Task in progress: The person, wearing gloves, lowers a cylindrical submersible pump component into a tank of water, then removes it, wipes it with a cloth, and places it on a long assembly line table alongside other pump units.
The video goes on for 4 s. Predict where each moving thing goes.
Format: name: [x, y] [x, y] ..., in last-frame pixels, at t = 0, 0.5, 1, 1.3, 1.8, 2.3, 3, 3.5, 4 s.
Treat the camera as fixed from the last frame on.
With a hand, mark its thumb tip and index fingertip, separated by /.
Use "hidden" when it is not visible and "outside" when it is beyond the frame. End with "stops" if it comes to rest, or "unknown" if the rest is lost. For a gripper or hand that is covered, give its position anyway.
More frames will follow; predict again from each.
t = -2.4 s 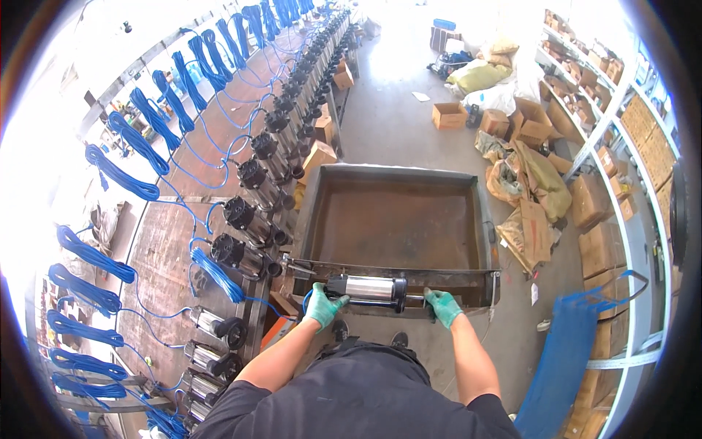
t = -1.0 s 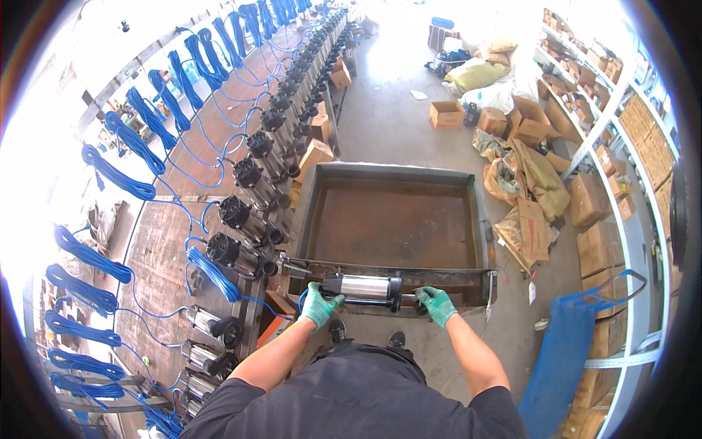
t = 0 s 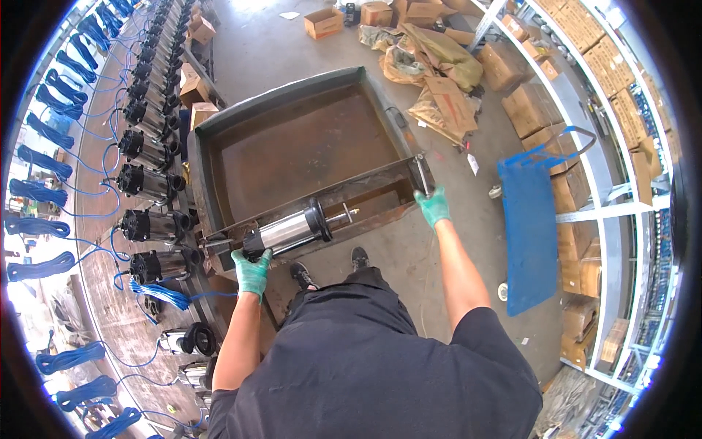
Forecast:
metal air inflator nozzle with hose: [422, 179] [402, 215] [373, 225] [373, 225] [375, 223] [426, 187] [423, 179] stops
long metal T-handle air fitting: [216, 245] [216, 245] [216, 245] [216, 245] [216, 245] [216, 245] [223, 242] [225, 245] [234, 257]
left hand: [270, 249]/[250, 246] [271, 250]/[249, 248] [271, 250]/[246, 246] [272, 251]/[246, 247] [270, 250]/[247, 247] [271, 252]/[248, 249] [215, 243]/[204, 234] [220, 250]/[219, 241] [224, 258]/[225, 254]
right hand: [418, 192]/[433, 187] [380, 186]/[380, 187] [365, 199]/[360, 203] [364, 201]/[362, 205] [364, 203]/[361, 202] [416, 163]/[424, 160] [317, 186]/[319, 175] [313, 189]/[312, 183] [315, 189]/[313, 184]

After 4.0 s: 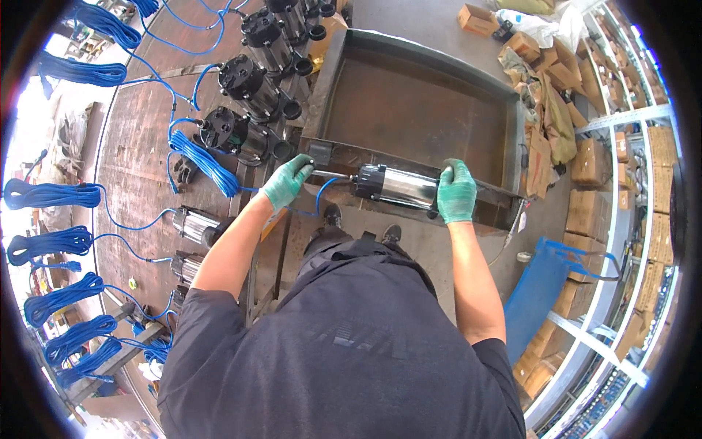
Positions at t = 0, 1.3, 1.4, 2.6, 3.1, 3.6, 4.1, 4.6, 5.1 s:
left hand: [312, 168]/[312, 163] [331, 180]/[336, 163] [333, 179]/[337, 164] [334, 176]/[328, 170] [331, 177]/[333, 168] [331, 184]/[332, 174] [335, 169]/[331, 186] [333, 186]/[333, 188] [317, 169]/[330, 161]

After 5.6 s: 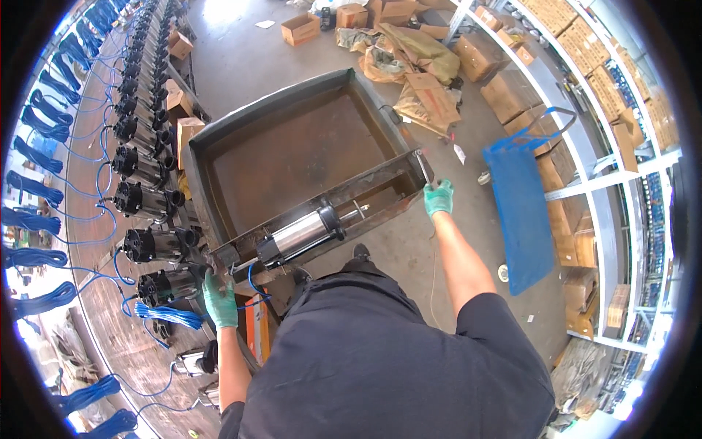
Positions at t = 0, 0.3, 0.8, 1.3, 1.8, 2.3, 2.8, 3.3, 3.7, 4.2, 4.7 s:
steel and black submersible pump with blue cable: [299, 235] [299, 235] [299, 235] [303, 237] [307, 237] [307, 238] [302, 236] [302, 236] [302, 236] [301, 238] [327, 178]
metal air inflator nozzle with hose: [424, 170] [405, 162] [266, 261] [235, 292] [234, 291] [238, 292] [242, 265] [434, 179] [429, 166] stops
long metal T-handle air fitting: [241, 267] [241, 267] [241, 267] [241, 267] [241, 267] [241, 267] [241, 267] [241, 267] [241, 267] [241, 267] [247, 196]
left hand: [227, 280]/[209, 267] [242, 274]/[228, 260] [235, 238]/[242, 230] [221, 264]/[229, 270] [229, 261]/[237, 267] [232, 261]/[239, 266] [208, 239]/[219, 240] [260, 286]/[262, 288] [269, 291]/[268, 291] [273, 321]/[257, 305] [239, 263]/[236, 251]
right hand: [428, 182]/[440, 180] [401, 180]/[398, 182] [297, 279]/[282, 267] [314, 211]/[314, 205] [317, 207]/[317, 203] [315, 208]/[316, 205] [295, 252]/[290, 236] [439, 198]/[442, 195] [432, 185]/[438, 179] [324, 220]/[321, 207] [369, 155]/[365, 153]

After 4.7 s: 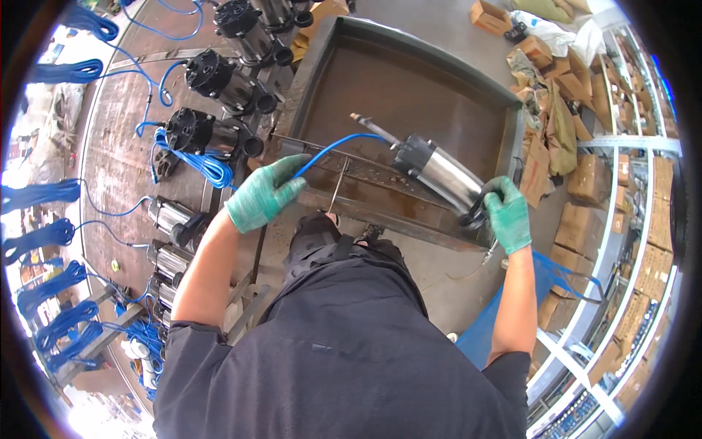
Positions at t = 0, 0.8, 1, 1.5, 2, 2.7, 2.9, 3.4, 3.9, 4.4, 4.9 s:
steel and black submersible pump with blue cable: [444, 178] [399, 142] [395, 137] stops
long metal T-handle air fitting: [373, 127] [353, 124] [350, 122] stops
left hand: [306, 179]/[308, 161] [340, 127]/[331, 135] [339, 127]/[329, 134] [334, 127]/[324, 131] [329, 124]/[320, 129] stops
right hand: [490, 196]/[488, 190] [428, 145]/[433, 135] [428, 150]/[430, 137] [478, 176]/[480, 175] stops

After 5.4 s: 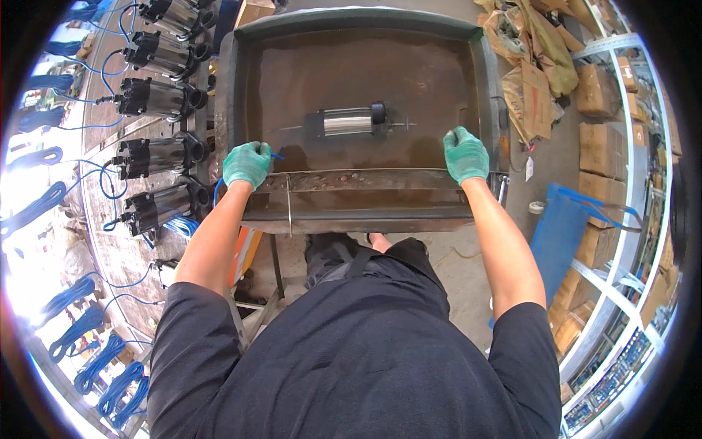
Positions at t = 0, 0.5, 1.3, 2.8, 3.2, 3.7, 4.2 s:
steel and black submersible pump with blue cable: [346, 121] [346, 121] [361, 124] [353, 138] [326, 133] [300, 219] [325, 217]
long metal T-handle air fitting: [288, 128] [288, 128] hidden hidden hidden [223, 230] [249, 220]
metal T-handle fitting with brass tip: [405, 124] [405, 124] [402, 124] [384, 146] [373, 143] [363, 225] [409, 216]
left hand: [266, 143]/[262, 150] [268, 144]/[264, 144] [373, 112]/[374, 115] [343, 127]/[331, 117] [274, 123]/[257, 138] [285, 211]/[275, 220] [377, 209]/[368, 208]

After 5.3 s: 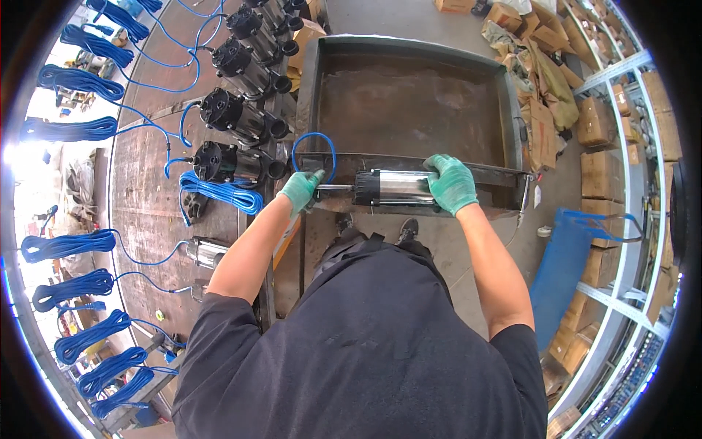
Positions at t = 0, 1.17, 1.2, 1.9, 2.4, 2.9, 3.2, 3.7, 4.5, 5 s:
long metal T-handle air fitting: [330, 187] [327, 187] [326, 186] [325, 186] [323, 188] [296, 187] [311, 165] stops
left hand: [325, 174]/[322, 190] [318, 184]/[323, 180] [317, 180]/[321, 181] [319, 172]/[321, 176] [312, 181]/[313, 178] [281, 183]/[288, 191] [304, 162]/[307, 171] [302, 165]/[291, 154] [357, 196]/[359, 181] [362, 195]/[360, 186]
right hand: [434, 172]/[430, 165] [428, 168]/[425, 165] [426, 167]/[422, 163] [427, 169]/[423, 165] [425, 171]/[421, 167] [437, 170]/[433, 166] [438, 171]/[433, 166] [438, 171]/[433, 165] [472, 180]/[478, 177] [458, 196]/[462, 193]

